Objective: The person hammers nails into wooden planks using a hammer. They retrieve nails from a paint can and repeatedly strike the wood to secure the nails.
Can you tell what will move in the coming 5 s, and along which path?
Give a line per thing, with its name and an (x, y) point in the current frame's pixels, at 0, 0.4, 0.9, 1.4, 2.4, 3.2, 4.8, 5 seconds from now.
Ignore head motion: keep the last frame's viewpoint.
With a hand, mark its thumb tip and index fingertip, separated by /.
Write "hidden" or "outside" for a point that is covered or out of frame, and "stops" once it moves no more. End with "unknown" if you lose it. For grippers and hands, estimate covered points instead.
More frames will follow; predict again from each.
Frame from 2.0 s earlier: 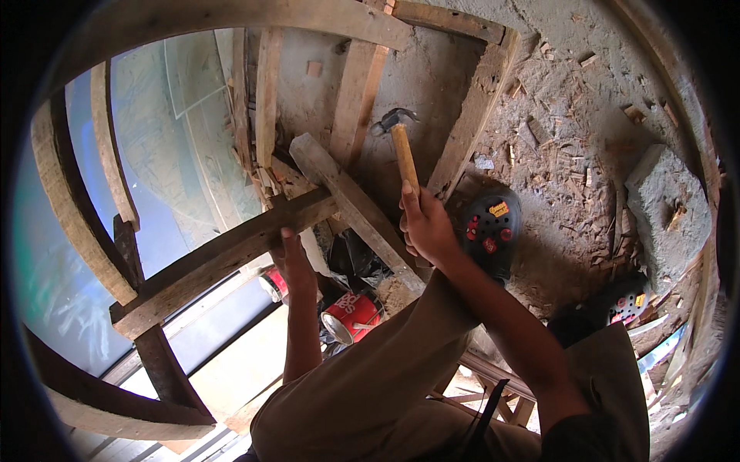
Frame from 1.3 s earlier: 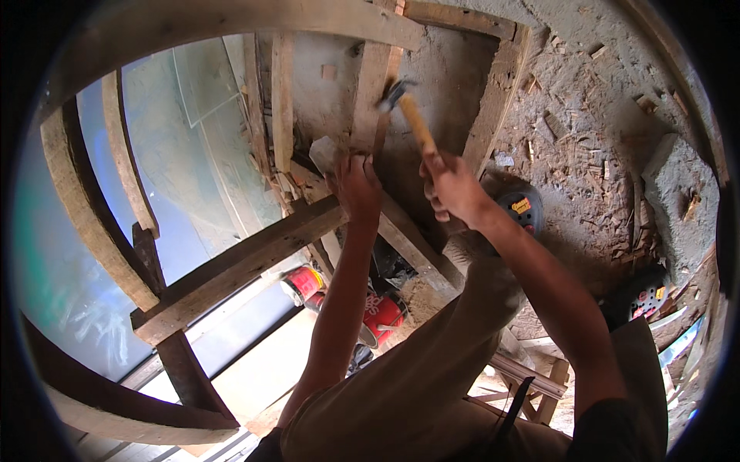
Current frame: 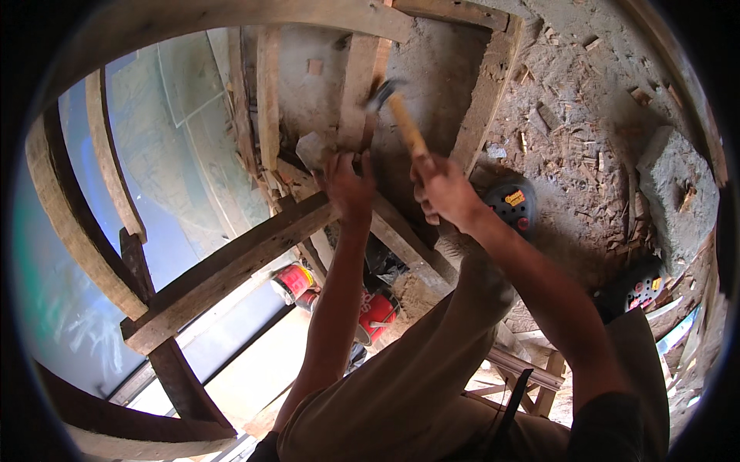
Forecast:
claw hammer with yellow wooden handle: (409, 129) (423, 120) (422, 124) (415, 146) (397, 156) (428, 126) (417, 96) (406, 128)
left hand: (365, 154)/(358, 157) (373, 155)/(360, 163) (375, 157)/(361, 166) (373, 158)/(362, 164) (406, 210)/(364, 214) (404, 212)/(366, 214) (400, 224)/(366, 219) (397, 219)/(349, 209)
right hand: (418, 150)/(418, 181) (422, 146)/(422, 177) (417, 154)/(418, 187) (417, 170)/(417, 201) (418, 157)/(419, 189) (432, 151)/(427, 184) (422, 116)/(428, 154) (418, 141)/(418, 162)

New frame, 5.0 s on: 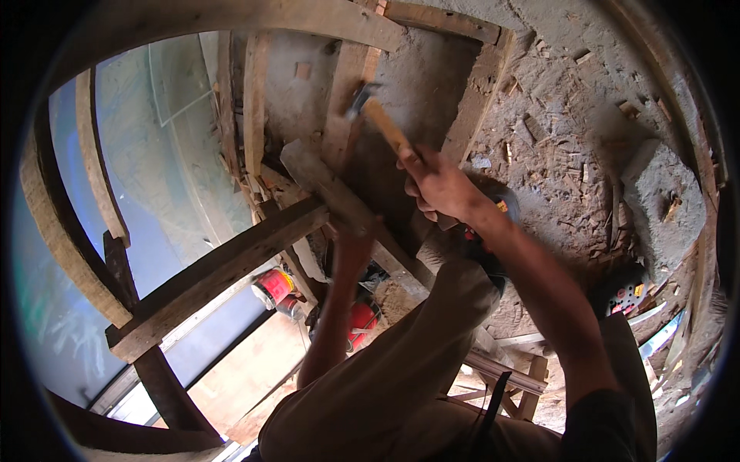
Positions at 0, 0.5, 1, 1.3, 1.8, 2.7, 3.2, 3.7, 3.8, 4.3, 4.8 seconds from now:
claw hammer with yellow wooden handle: (391, 133) (406, 108) (392, 124) (387, 122) (391, 125) (389, 137) (397, 116) (403, 108) (381, 130) (387, 129) (400, 117)
left hand: (380, 223)/(331, 213) (388, 217)/(330, 207) (367, 218)/(328, 198) (355, 168)/(331, 149) (362, 167)/(342, 157) (363, 167)/(340, 157) (380, 196)/(330, 181) (382, 219)/(339, 222) stops
right hand: (403, 146)/(402, 167) (405, 140)/(407, 150) (402, 145)/(413, 157) (393, 149)/(408, 155) (393, 157)/(404, 165) (396, 166)/(405, 176) (403, 141)/(410, 156) (398, 135)/(404, 154) (388, 147)/(399, 165) (403, 143)/(407, 154) (403, 143)/(407, 159)

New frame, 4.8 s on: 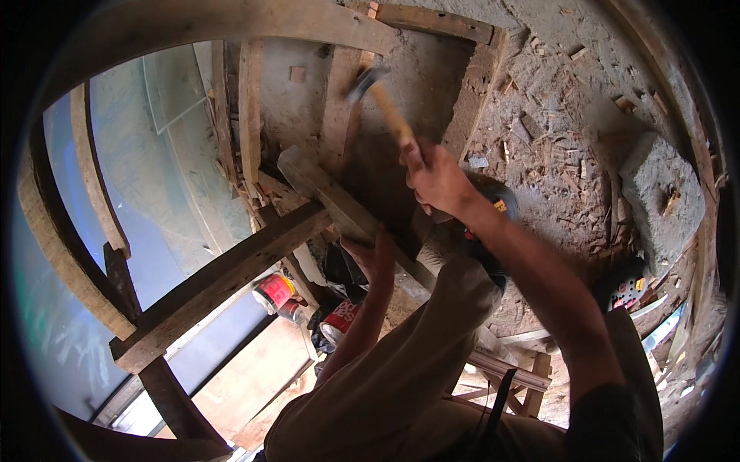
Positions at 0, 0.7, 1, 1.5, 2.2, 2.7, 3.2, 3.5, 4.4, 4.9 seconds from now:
claw hammer with yellow wooden handle: (397, 122) (390, 117) (402, 102) (385, 117) (401, 139) (390, 153) (401, 122) (380, 162) (400, 139) (380, 167)
left hand: (382, 224)/(344, 228) (382, 227)/(342, 229) (383, 224)/(343, 227) (382, 225)/(342, 227) (353, 173)/(333, 160) (356, 169)/(340, 165) stops
right hand: (400, 148)/(405, 164) (390, 151)/(407, 168) (395, 142)/(411, 155) (390, 141)/(402, 151) (399, 164)/(411, 175) (390, 181)/(405, 193) (392, 168)/(404, 172) (390, 174)/(404, 182) (391, 185)/(403, 194) (387, 183)/(402, 195)

